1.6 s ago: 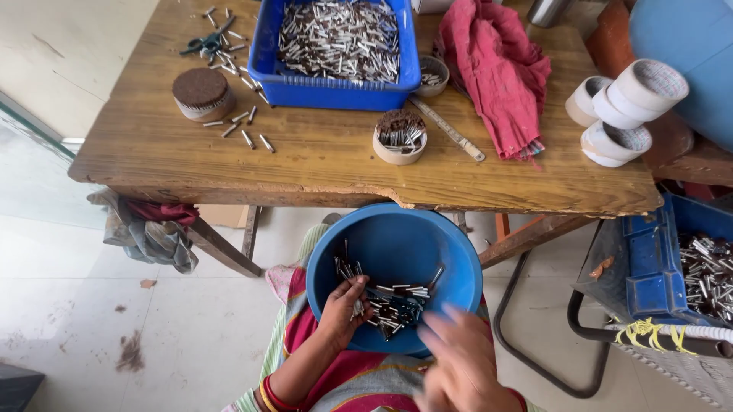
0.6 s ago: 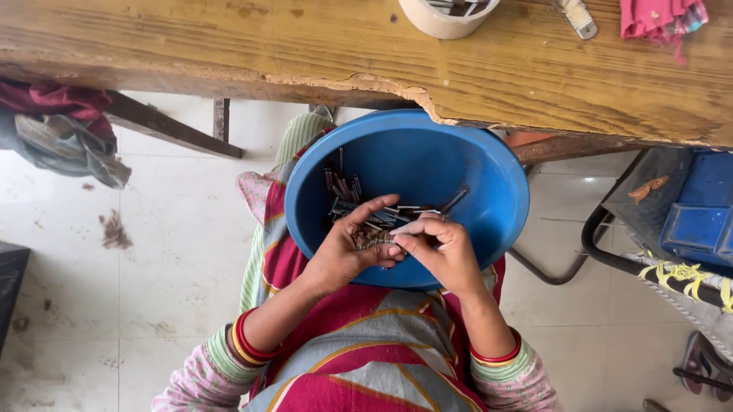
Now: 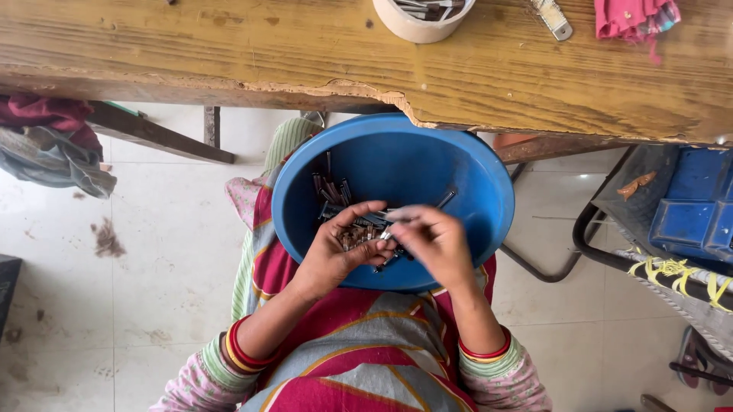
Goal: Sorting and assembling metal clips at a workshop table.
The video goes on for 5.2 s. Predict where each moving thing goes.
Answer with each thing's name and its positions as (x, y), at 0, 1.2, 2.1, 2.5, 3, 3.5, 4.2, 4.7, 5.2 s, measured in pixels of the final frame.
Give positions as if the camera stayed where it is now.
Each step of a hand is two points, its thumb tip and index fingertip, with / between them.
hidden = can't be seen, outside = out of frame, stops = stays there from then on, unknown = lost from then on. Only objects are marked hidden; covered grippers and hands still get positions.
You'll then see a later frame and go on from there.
bundle of metal brush ferrules with brown bristles: (360, 236) (356, 232) (349, 229) (360, 239) (359, 246) (366, 240) (360, 242) (352, 245) (355, 250)
small scissors with dark green handles: (402, 237) (402, 237) (415, 223) (425, 257) (423, 258) (404, 250) stops
left hand: (379, 246)/(383, 207) (375, 240)/(384, 213) (362, 225)/(375, 204) (377, 251)/(390, 194) (377, 262)/(395, 202) (386, 252)/(389, 197) (386, 253)/(390, 196) (377, 242)/(381, 202) (353, 229)/(354, 215)
right hand: (401, 222)/(396, 221) (445, 217)/(442, 238) (431, 257)/(434, 224) (452, 293)/(444, 244) (442, 288)/(425, 247) (416, 223)/(409, 226) (405, 224)/(397, 224) (396, 214)/(388, 220) outside

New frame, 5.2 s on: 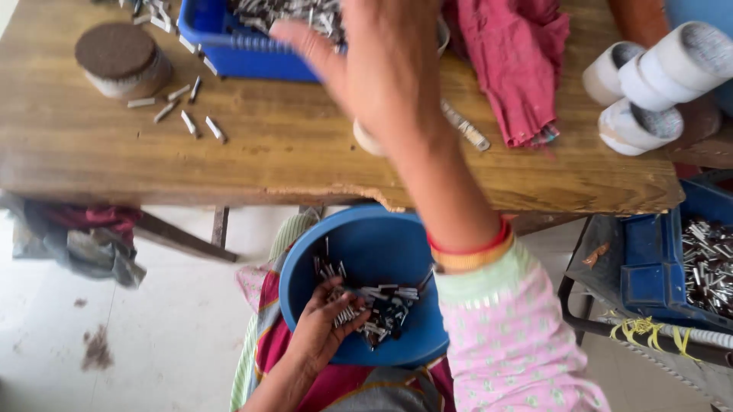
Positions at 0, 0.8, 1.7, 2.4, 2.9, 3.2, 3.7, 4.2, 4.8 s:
left hand: (342, 294)/(342, 282) (367, 306)/(361, 261) (365, 308)/(363, 260) (371, 314)/(370, 269) (365, 306)/(363, 271) (366, 310)/(364, 269) (368, 312)/(366, 264) (370, 315)/(368, 266) (350, 292)/(349, 277)
right hand: (285, 59)/(319, 5) (382, 290)/(376, 290) (378, 285)/(374, 289) (375, 288)/(370, 294) (387, 283)/(370, 294) (386, 277)/(383, 284) (384, 282)/(379, 290) (379, 285)/(375, 290) (397, 268)/(394, 283)

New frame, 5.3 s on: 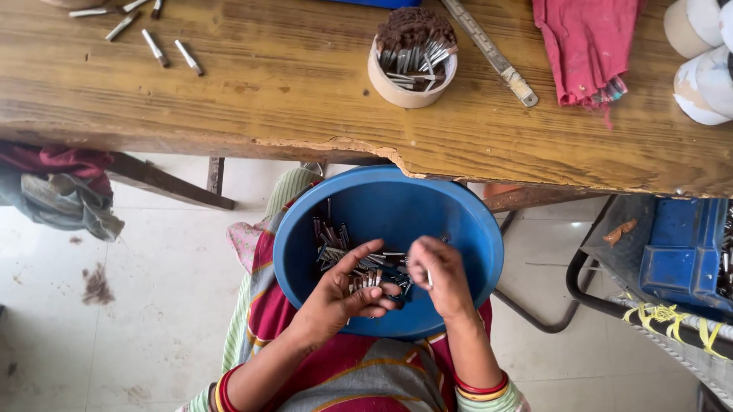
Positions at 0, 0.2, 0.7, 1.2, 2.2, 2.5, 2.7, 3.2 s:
bundle of metal brush ferrules with brown bristles: (364, 282) (363, 279) (359, 285) (344, 268) (359, 260) hidden hidden hidden
left hand: (377, 289)/(378, 242) (377, 289)/(377, 240) (377, 290)/(377, 239) (337, 245)/(347, 229) (358, 269)/(352, 212) (363, 264)/(354, 202) (373, 269)/(379, 214) (380, 2)/outside
right hand: (405, 255)/(400, 260) (398, 257)/(394, 265) (388, 259)/(385, 266) (347, 287)/(344, 270) (373, 250)/(367, 252) (355, 224)/(356, 227) outside (403, 20)/(434, 57)

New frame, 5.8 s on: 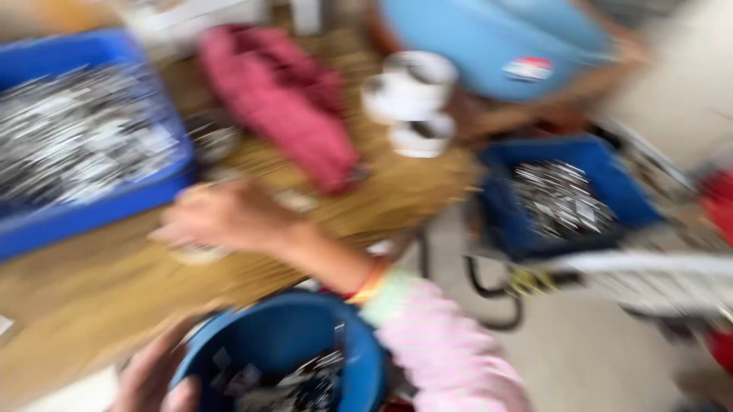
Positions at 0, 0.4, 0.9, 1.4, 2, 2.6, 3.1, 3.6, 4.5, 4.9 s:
bundle of metal brush ferrules with brown bristles: hidden (272, 374) (260, 378) (266, 382) (262, 404) (254, 380) (250, 382) (253, 378) (252, 379) (248, 373)
left hand: (171, 388)/(157, 341) outside/(279, 314) (265, 402)/(249, 331) (268, 398)/(218, 335) (250, 390)/(237, 340) (257, 390)/(232, 342) (253, 389)/(234, 347) (250, 389)/(242, 347) (252, 387)/(236, 347) (243, 388)/(228, 342)
right hand: (170, 257)/(165, 253) (257, 403)/(268, 384) outside/(217, 398) outside outside (265, 375)/(265, 370) (262, 363)/(264, 366) (269, 348)/(262, 352) (263, 356)/(257, 348) (275, 321)/(290, 345)

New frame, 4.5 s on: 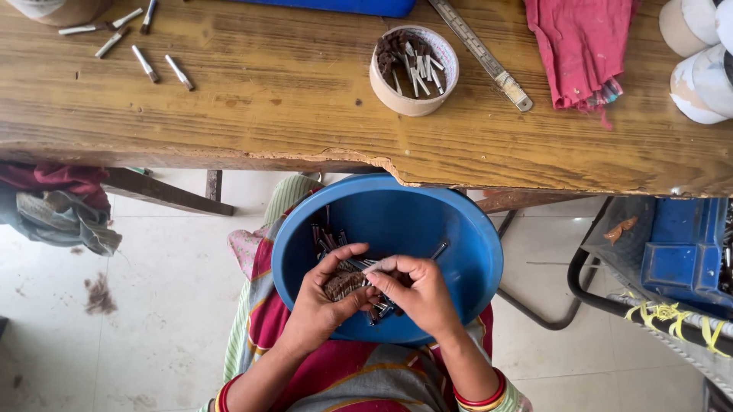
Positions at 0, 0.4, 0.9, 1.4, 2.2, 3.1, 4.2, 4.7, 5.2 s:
bundle of metal brush ferrules with brown bristles: (346, 285) (347, 278) (344, 282) (343, 280) (344, 283) (334, 279) (322, 289) (346, 283) (350, 287)
left hand: (369, 292)/(365, 250) (362, 289)/(359, 243) (363, 293)/(361, 243) (367, 288)/(364, 244) (364, 289)/(367, 251) (353, 282)/(359, 255) (352, 298)/(357, 244) (366, 294)/(365, 242) (370, 297)/(371, 245)
right hand: (380, 272)/(375, 262) (414, 247)/(415, 277) (394, 253)/(386, 261) (371, 277)/(368, 273) (386, 251)/(386, 254) (394, 291)/(396, 267) (419, 323)/(399, 274) (380, 290)/(373, 274) (381, 279)/(376, 277)

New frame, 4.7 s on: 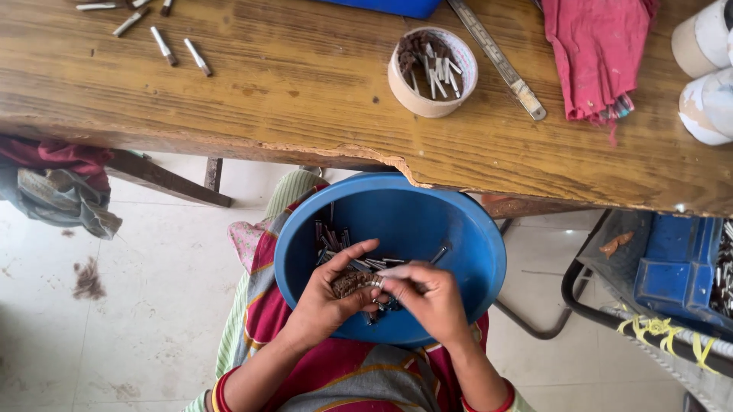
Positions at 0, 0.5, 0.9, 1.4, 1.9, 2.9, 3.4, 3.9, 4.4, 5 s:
bundle of metal brush ferrules with brown bristles: (354, 284) (358, 289) (341, 276) (307, 272) (302, 274) (306, 272) (300, 272) (330, 284) (348, 285) (354, 291)
left hand: (374, 297)/(376, 245) (378, 300)/(382, 248) (365, 288)/(370, 251) (325, 274)/(327, 243) (319, 276)/(324, 245) (323, 277)/(327, 245) (318, 268)/(321, 237) (351, 292)/(340, 229) (373, 296)/(370, 239) (378, 305)/(378, 248)
right hand: (386, 294)/(381, 278) (389, 283)/(383, 281) (411, 257)/(406, 267) (365, 293)/(369, 289) (367, 283)/(371, 277) (369, 282)/(373, 277) (383, 297)/(386, 285) (367, 281)/(364, 274) (397, 267)/(394, 265) (392, 271)/(388, 271)

